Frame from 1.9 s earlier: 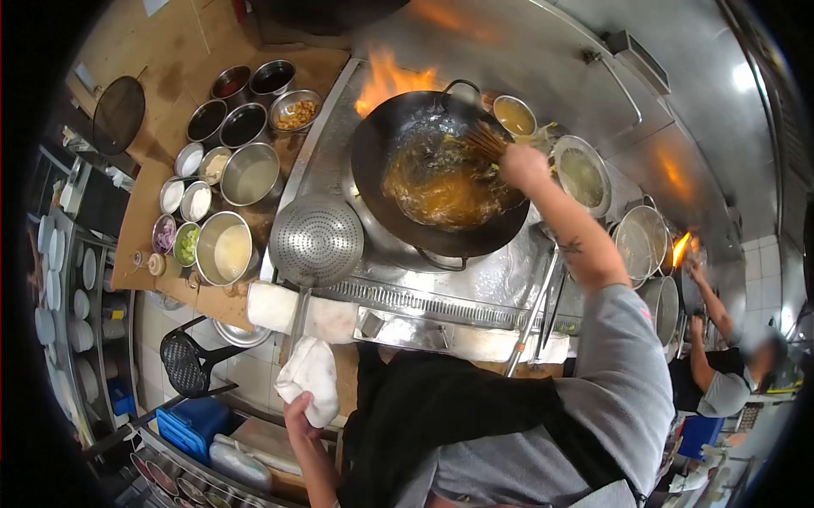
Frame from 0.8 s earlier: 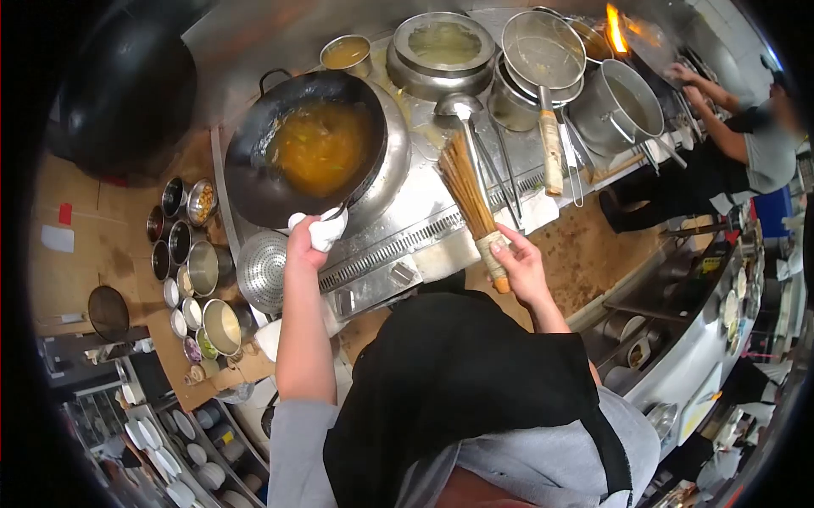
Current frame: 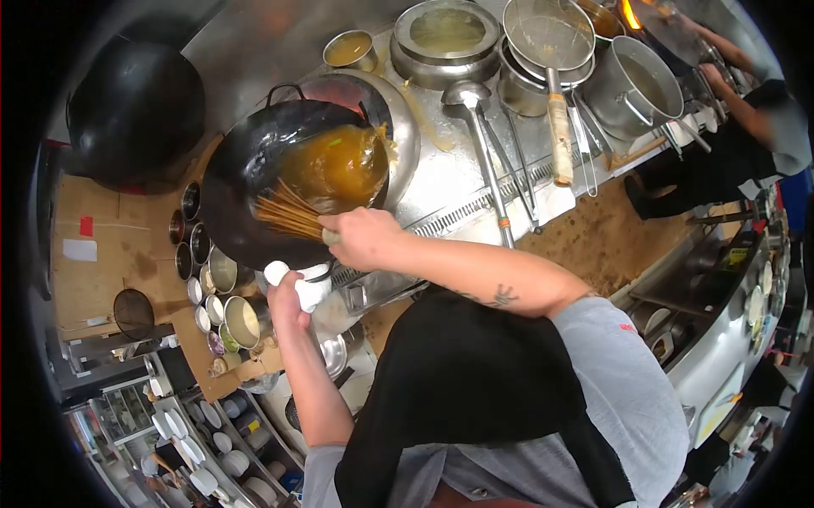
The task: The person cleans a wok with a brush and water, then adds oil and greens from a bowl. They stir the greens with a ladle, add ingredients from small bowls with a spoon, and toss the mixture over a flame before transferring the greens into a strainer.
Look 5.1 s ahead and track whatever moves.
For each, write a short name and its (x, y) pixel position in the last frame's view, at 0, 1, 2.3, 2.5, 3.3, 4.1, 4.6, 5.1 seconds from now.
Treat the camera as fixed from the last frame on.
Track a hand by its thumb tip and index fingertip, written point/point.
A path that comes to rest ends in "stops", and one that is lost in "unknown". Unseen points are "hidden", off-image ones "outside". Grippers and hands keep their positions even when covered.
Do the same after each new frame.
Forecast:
black wok: (296, 183) (283, 174) (299, 154) (299, 154) (299, 154) (310, 149) (320, 142) (320, 142)
bamboo wok brush: (303, 220) (335, 216) (456, 188) stops
white cloth: (300, 283) (268, 283) (331, 303) (328, 313) (338, 304) (341, 221) (350, 304) (325, 335)
long steel ladle: (485, 155) (485, 155) (481, 73) (458, 57) (460, 35) (407, 95) (396, 131) (453, 45)
left hand: (298, 274)/(296, 269) (268, 278)/(263, 266) (312, 297)/(326, 284) (309, 313)/(321, 299) (329, 312)/(336, 297) (332, 210)/(337, 209) (330, 296)/(345, 286) (310, 341)/(319, 323)
right hand: (340, 247)/(332, 224) (362, 234)/(362, 218) (488, 138)/(497, 121) (447, 79)/(446, 86) (464, 66)/(469, 75) (461, 119)/(421, 123) (451, 208)/(444, 194) (439, 51)/(446, 50)

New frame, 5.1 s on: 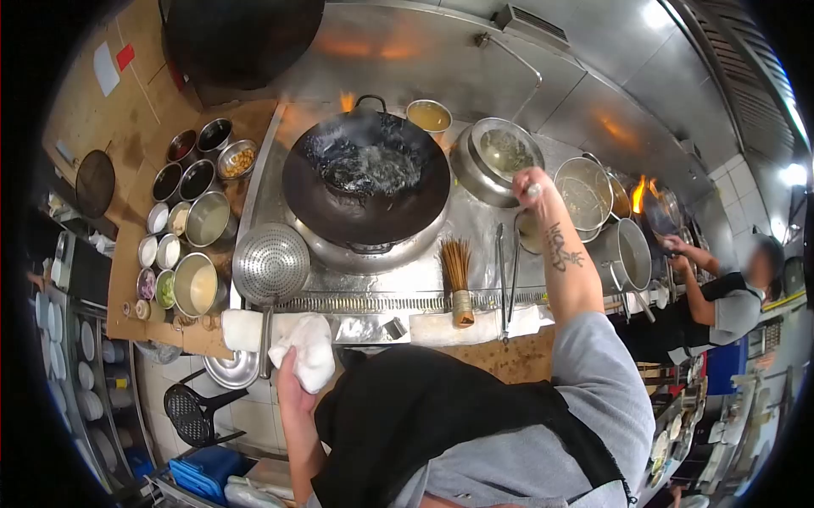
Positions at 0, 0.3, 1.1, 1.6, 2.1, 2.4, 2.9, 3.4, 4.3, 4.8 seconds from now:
white cloth: (307, 349) (309, 347) (333, 341) (360, 310) (356, 280) (353, 256) (360, 257) (371, 266) hidden hidden
long steel ladle: (521, 174) (519, 141) (525, 175) (532, 185) (483, 233) (493, 274) (479, 294) stops
left hand: (291, 348)/(302, 335) (297, 348)/(306, 334) (322, 342)/(328, 329) (355, 306)/(362, 299) (339, 248)/(357, 259) (354, 264)/(362, 244) (363, 267)/(366, 249) (405, 283)/(409, 269) (459, 354)/(463, 344) (452, 370)/(455, 361)
right hand: (516, 175)/(523, 178) (524, 132)/(534, 137) (540, 183)/(551, 188) (575, 212)/(554, 204) (494, 315)/(506, 286) (494, 359)/(503, 332) (476, 333)/(477, 329) (469, 369)/(462, 370) (461, 455)/(470, 433) (482, 483)/(479, 464)

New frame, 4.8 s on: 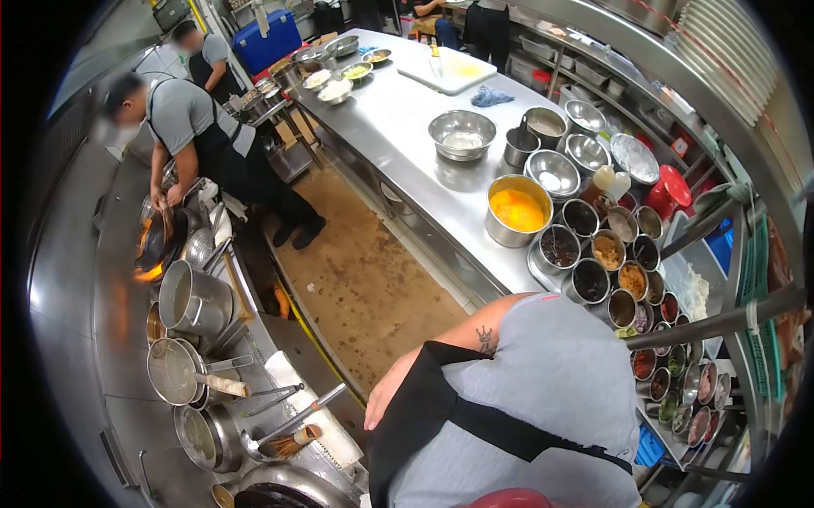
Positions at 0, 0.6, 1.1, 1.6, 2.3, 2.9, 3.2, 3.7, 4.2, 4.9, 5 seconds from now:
black wok: (277, 499) (277, 499) (277, 499) (277, 499) (277, 499) (277, 499) (277, 499) outside outside outside outside
bamboo wok brush: (293, 442) (293, 442) (293, 442) (293, 442) (293, 445) outside outside outside (253, 491) outside outside
white cloth: hidden (372, 493) (374, 500) (378, 497) (375, 501) (369, 486) outside outside outside outside outside
left hand: (345, 435)/(339, 432) (356, 437)/(353, 435) (398, 489)/(392, 492) (455, 452)/(462, 448) outside (375, 506)/(372, 507) outside outside (307, 505)/(308, 498) outside outside
right hand: (391, 425)/(376, 433) (418, 384)/(406, 390) (405, 362)/(400, 364) (398, 339)/(399, 332) (316, 441)/(299, 433) (263, 505)/outside outside outside (281, 487)/(263, 479) (286, 506)/(274, 498) outside

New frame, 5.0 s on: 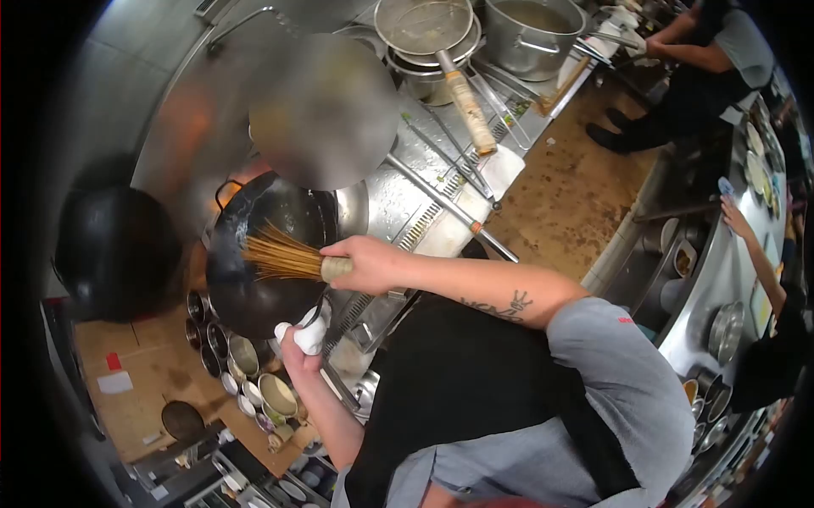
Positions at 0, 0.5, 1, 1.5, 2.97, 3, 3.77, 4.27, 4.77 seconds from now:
black wok: (271, 255) (255, 255) (246, 219) (272, 223) stops
bamboo wok brush: (299, 258) (283, 282) (269, 281) (222, 73) (270, 252) (274, 263) (241, 121) (270, 102) (406, 222)
white cloth: (307, 331) (282, 342) (245, 327) (304, 280) (309, 277) (307, 280) (313, 279) (307, 288) (354, 321)
long steel ladle: (439, 199) (439, 199) (439, 199) (439, 199) (439, 199) (439, 199) (439, 199) (439, 199) (404, 180)
left hand: (300, 327)/(301, 318) (276, 333)/(277, 331) (246, 319)/(240, 309) (290, 284)/(292, 279) (296, 278)/(296, 273) (294, 281)/(293, 276) (299, 279)/(299, 275) (290, 283)/(297, 278) (350, 325)/(345, 312)
right hand: (337, 286)/(327, 255) (312, 295)/(310, 288) (278, 277)/(276, 277) (227, 88)/(241, 76) (276, 253)/(273, 247) (277, 265)/(272, 257) (256, 150)/(262, 139) (286, 139)/(283, 112) (453, 229)/(455, 209)

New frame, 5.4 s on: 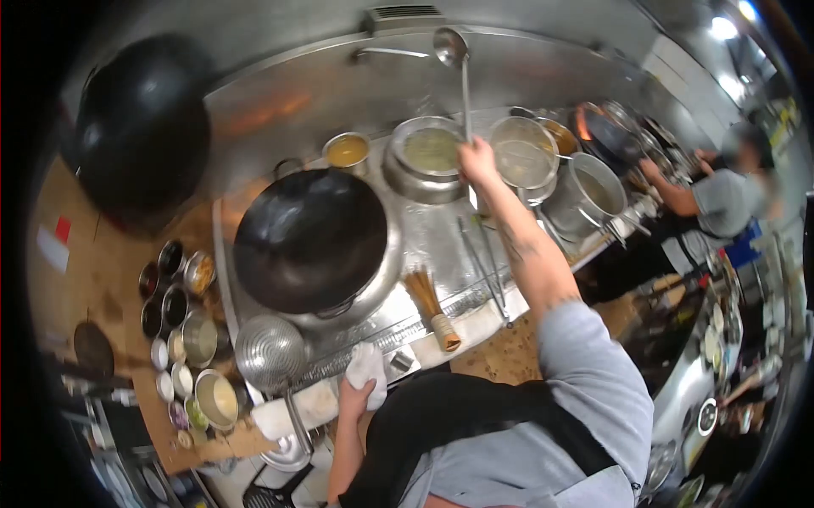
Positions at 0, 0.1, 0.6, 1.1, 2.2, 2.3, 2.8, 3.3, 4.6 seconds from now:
long steel ladle: (466, 108) (493, 92) (575, 156) (586, 145) (332, 316) (316, 302) (312, 278) (370, 278) (380, 285)
large steel bowl: hidden hidden hidden hidden hidden hidden hidden (681, 490) (729, 469)
leafy greens: hidden hidden hidden hidden hidden hidden hidden (684, 488) (723, 468)
left hand: (375, 382)/(361, 367) (378, 383)/(361, 366) (377, 381)/(360, 363) (366, 389)/(346, 372) (333, 415)/(327, 401) (331, 417)/(324, 403) (335, 442)/(329, 424) (434, 448)/(439, 430) (605, 439)/(609, 430)
right hand: (464, 152)/(462, 146) (483, 122)/(481, 121) (570, 170)/(569, 174) (583, 150)/(588, 153) (425, 328)/(408, 329) (390, 307)/(380, 310) (375, 317)/(370, 304) (419, 332)/(413, 304) (688, 490)/(688, 482)

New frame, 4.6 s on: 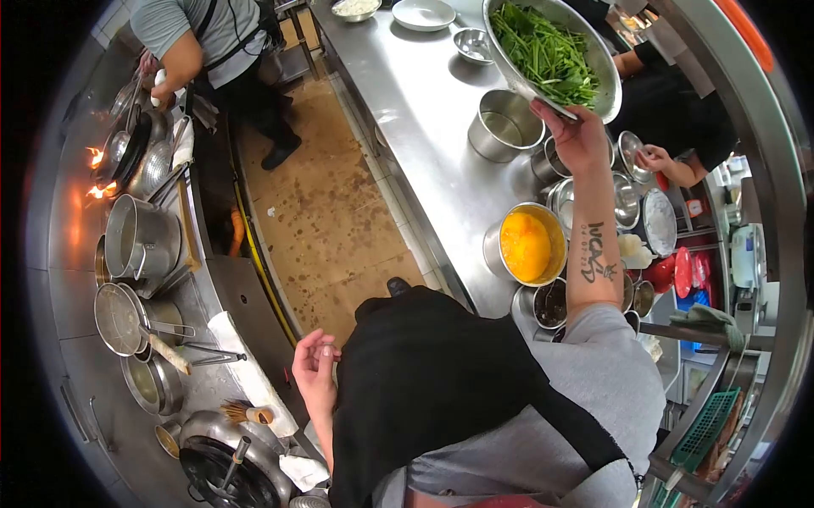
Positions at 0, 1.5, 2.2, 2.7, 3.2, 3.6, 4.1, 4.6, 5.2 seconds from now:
long steel ladle: (233, 467) (233, 467) (233, 467) (230, 465) (207, 448) (198, 458) (206, 471) (215, 487) (232, 489)
large steel bowl: (552, 53) (381, 447) outside outside outside outside outside outside outside
leafy greens: (544, 53) (487, 183) (211, 438) outside outside outside stops
left hand: (327, 347)/(320, 332) (333, 367)/(327, 353) outside/(284, 500) outside outside outside outside outside outside
right hand: (568, 107)/(550, 98) (469, 207)/(472, 189) (260, 414)/(249, 404) (241, 497)/(221, 483) (229, 471)/(217, 463) (225, 483)/(212, 473) (231, 492)/(214, 487) (228, 484)/(214, 492) (243, 486)/(229, 493)

